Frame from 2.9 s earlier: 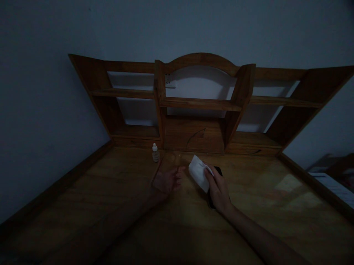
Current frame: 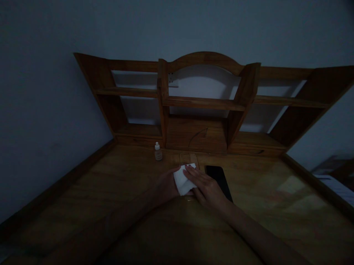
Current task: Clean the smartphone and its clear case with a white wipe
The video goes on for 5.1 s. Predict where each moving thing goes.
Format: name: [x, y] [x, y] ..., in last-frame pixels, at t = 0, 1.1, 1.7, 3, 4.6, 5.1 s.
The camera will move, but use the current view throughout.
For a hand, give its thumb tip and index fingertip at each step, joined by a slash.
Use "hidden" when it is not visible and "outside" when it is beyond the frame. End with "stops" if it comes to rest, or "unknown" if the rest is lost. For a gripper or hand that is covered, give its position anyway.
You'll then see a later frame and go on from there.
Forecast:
white wipe: [185, 179] [193, 171] [196, 167] [184, 180] [193, 174] [194, 176]
clear phone case: [189, 177] hidden [191, 182] [184, 177] hidden [183, 204]
right hand: [196, 187]/[185, 172] [202, 182]/[191, 167] [205, 179]/[193, 164] [195, 189]/[182, 179] [207, 183]/[194, 171] [206, 181]/[194, 167]

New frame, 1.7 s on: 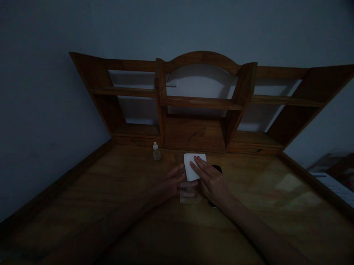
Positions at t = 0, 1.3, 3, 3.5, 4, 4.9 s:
white wipe: [194, 166] [183, 180] [192, 173] [192, 176] [183, 179] [188, 174]
clear phone case: [190, 181] [182, 177] hidden [182, 203] [184, 202] [182, 183]
left hand: [185, 175]/[189, 165] [174, 163]/[187, 163] unknown
right hand: [204, 178]/[191, 164] [194, 188]/[180, 178] [205, 182]/[193, 170] [205, 180]/[192, 167] [193, 189]/[180, 178] [199, 183]/[187, 172]

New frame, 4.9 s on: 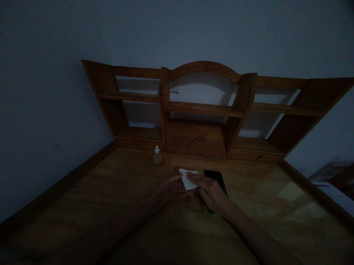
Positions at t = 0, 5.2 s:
white wipe: [189, 179] [191, 191]
right hand: [199, 189]/[188, 176] [201, 196]/[191, 197]

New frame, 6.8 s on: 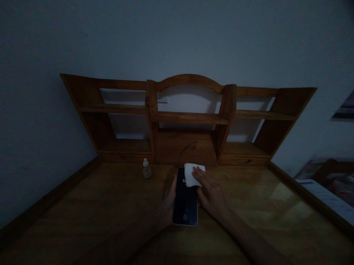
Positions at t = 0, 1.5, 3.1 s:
white wipe: [194, 174] [192, 172] [187, 180]
right hand: [201, 188]/[193, 173] [199, 185]/[195, 169] [186, 196]/[182, 177]

